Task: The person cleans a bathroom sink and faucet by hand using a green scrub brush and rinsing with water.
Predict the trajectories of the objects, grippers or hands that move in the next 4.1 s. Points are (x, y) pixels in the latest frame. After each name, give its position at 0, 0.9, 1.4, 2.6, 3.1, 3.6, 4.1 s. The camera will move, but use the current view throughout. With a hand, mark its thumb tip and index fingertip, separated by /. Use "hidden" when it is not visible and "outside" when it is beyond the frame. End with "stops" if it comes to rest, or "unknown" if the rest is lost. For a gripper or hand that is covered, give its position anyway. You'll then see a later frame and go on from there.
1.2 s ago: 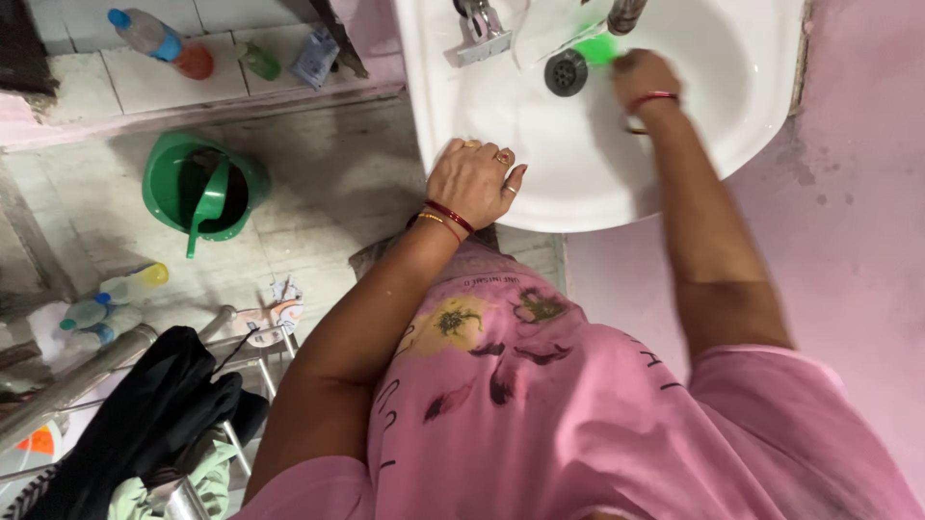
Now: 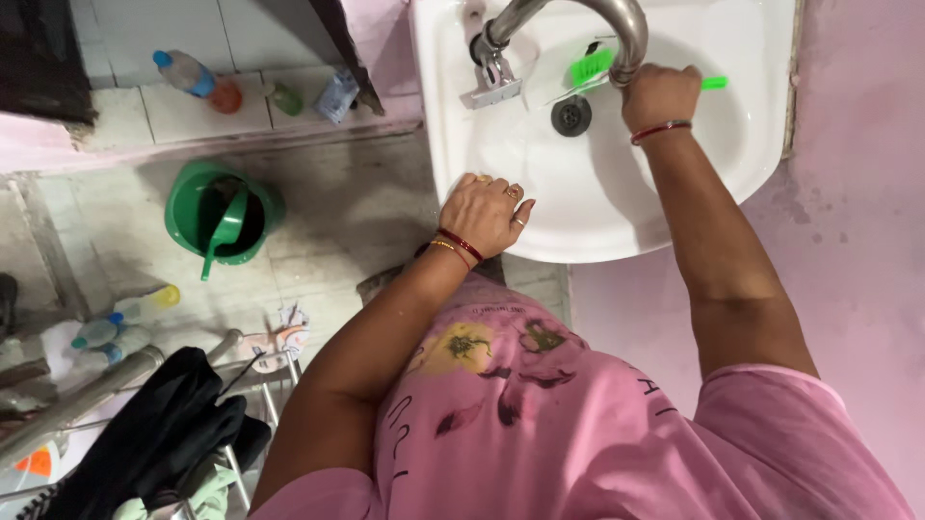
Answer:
green scrub brush: (614, 69) (605, 61) (588, 88) (605, 101) (532, 125) (539, 121) (583, 50)
left hand: (530, 202)/(515, 201) (528, 199)/(512, 200) (531, 198)/(516, 199) (525, 198)/(510, 198) (516, 202)/(504, 205) (515, 204)/(499, 214) (517, 203)/(502, 214)
right hand: (628, 81)/(644, 89) (620, 82)/(627, 89) (598, 86)/(607, 90) (610, 115)/(614, 113) (534, 133)/(544, 136) (550, 132)/(556, 132) (584, 62)/(586, 75)

